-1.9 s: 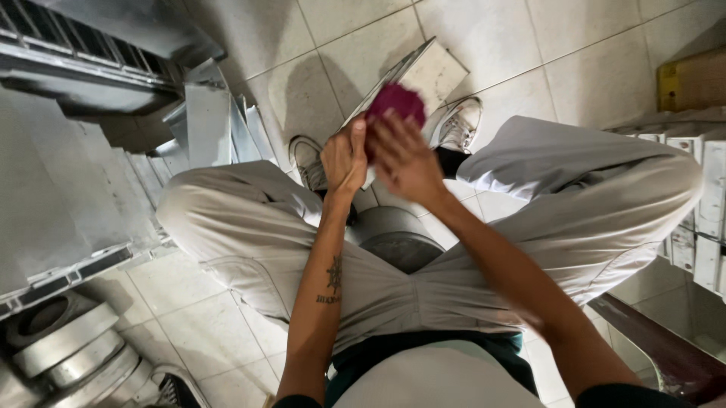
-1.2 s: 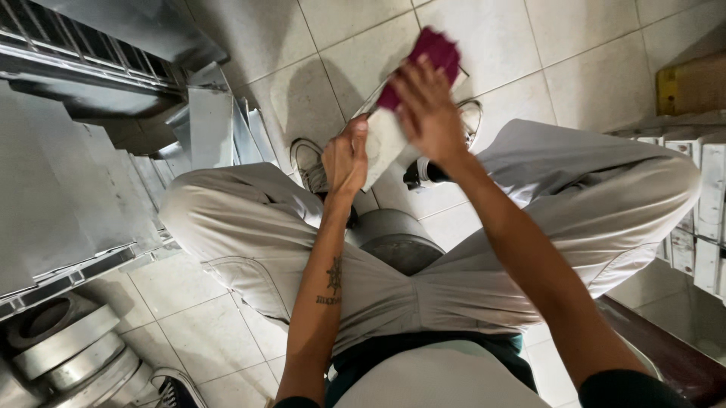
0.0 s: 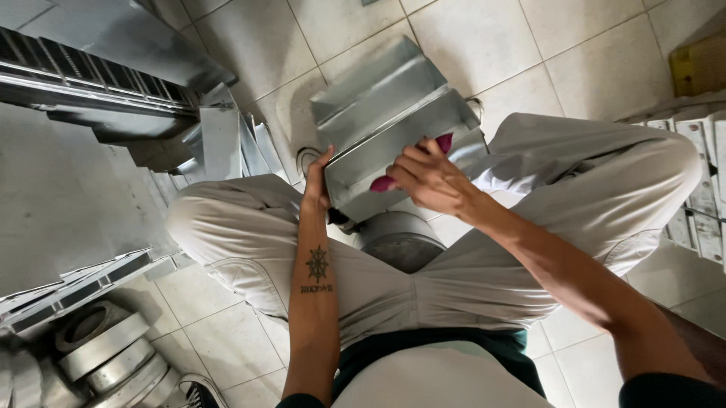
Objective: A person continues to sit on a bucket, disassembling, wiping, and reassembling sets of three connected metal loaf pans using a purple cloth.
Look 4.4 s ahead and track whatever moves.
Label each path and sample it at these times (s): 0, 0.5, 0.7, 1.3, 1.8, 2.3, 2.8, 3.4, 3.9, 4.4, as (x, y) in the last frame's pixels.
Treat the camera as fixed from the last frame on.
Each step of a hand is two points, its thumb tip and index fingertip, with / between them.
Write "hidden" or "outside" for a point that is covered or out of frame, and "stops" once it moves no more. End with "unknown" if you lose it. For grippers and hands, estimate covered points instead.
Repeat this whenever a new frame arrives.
set of three connected metal loaf pans: (391, 127) (377, 109) (372, 118) (370, 117) (374, 110) (359, 125) (367, 124) (355, 128) (363, 127) (354, 133)
purple cloth: (411, 164) (402, 198) (380, 218) (380, 214) (357, 214) (359, 224) (331, 224) (386, 180) (388, 185) (354, 209)
left hand: (328, 146)/(346, 156) (338, 164)/(336, 162) (345, 172)/(310, 156) (342, 178)/(309, 159) (346, 174)/(313, 162) (319, 177)/(289, 159) (313, 175)/(275, 147) (302, 173)/(278, 153) (306, 173)/(284, 158) (305, 171)/(274, 156)
right hand: (385, 192)/(400, 187) (392, 220)/(386, 206) (378, 230)/(367, 225) (376, 234)/(371, 222) (375, 237)/(360, 208) (356, 249)/(356, 234) (328, 235)/(338, 248) (393, 202)/(385, 206) (383, 187)/(380, 169) (362, 238)/(365, 235)

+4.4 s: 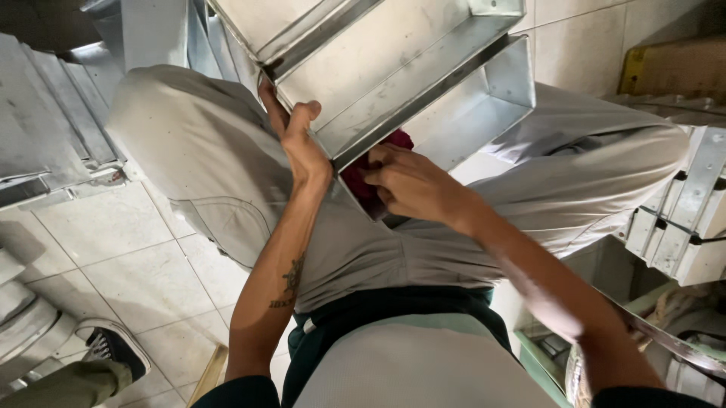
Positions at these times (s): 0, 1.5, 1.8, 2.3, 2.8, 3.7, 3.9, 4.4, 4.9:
set of three connected metal loaf pans: (391, 68) (397, 63) (399, 66) (403, 70) (401, 57) (407, 57) (391, 60) stops
purple cloth: (370, 164) (477, 115) (381, 186) (384, 187) (405, 134) (488, 86) (421, 131) (418, 134) (363, 180)
left hand: (322, 106)/(269, 74) (325, 111)/(288, 63) (330, 112)/(290, 63) (336, 114)/(294, 62) (336, 119)/(287, 61) (355, 129)/(293, 68) (349, 124)/(283, 62) (341, 119)/(288, 62) (334, 122)/(289, 74)
right hand: (377, 200)/(378, 197) (463, 168)/(455, 153) (392, 219)/(375, 204) (408, 218)/(372, 196) (438, 151)/(425, 138) (493, 88)/(482, 81) (452, 121)/(442, 117) (410, 145)/(405, 143) (367, 190)/(361, 183)

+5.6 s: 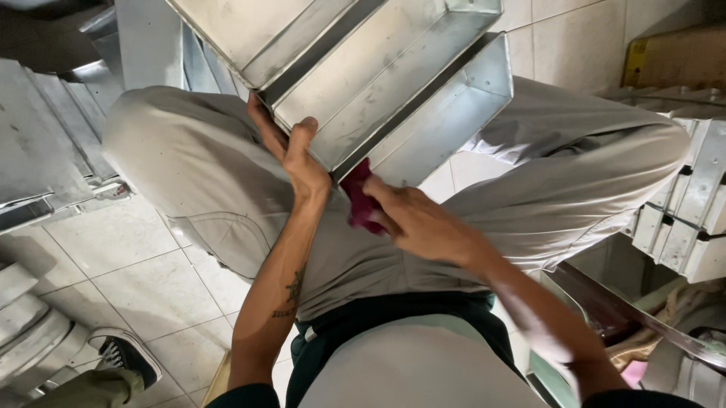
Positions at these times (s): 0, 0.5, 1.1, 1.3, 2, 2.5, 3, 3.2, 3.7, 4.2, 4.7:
set of three connected metal loaf pans: (374, 70) (373, 64) (366, 68) (370, 69) (382, 77) (370, 76) (371, 76) (376, 79) (378, 75) (379, 61) (386, 43)
purple cloth: (362, 197) (377, 156) (397, 129) (419, 109) (427, 149) (438, 129) (446, 123) (398, 164) (435, 138) (464, 144) (395, 81)
left hand: (318, 122)/(261, 83) (310, 128)/(266, 93) (309, 129)/(257, 94) (313, 127)/(263, 87) (327, 126)/(268, 77) (319, 125)/(269, 79) (316, 125)/(278, 82) (320, 124)/(278, 80) (321, 119)/(280, 78) (314, 126)/(270, 90) (319, 132)/(271, 98)
right hand: (373, 222)/(362, 205) (369, 178)/(365, 157) (388, 154)/(384, 115) (419, 110)/(422, 112) (429, 154)/(422, 148) (437, 177)/(431, 158) (436, 184)/(422, 156) (401, 219)/(387, 193) (424, 188)/(418, 172) (479, 144)/(467, 138) (395, 144)/(398, 112)

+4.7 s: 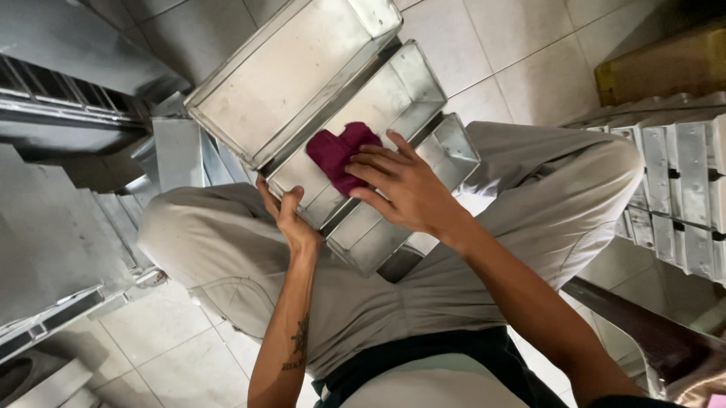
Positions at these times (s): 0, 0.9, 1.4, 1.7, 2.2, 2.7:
set of three connected metal loaf pans: (346, 125) (351, 132) (354, 135) stops
purple cloth: (343, 153) (323, 191) (365, 165) (389, 160) (372, 187) (354, 204)
right hand: (353, 199)/(352, 175) (332, 226)/(325, 215) (362, 205)/(355, 189) (377, 174)/(389, 150) (362, 206)/(364, 179) (342, 250)/(335, 206)

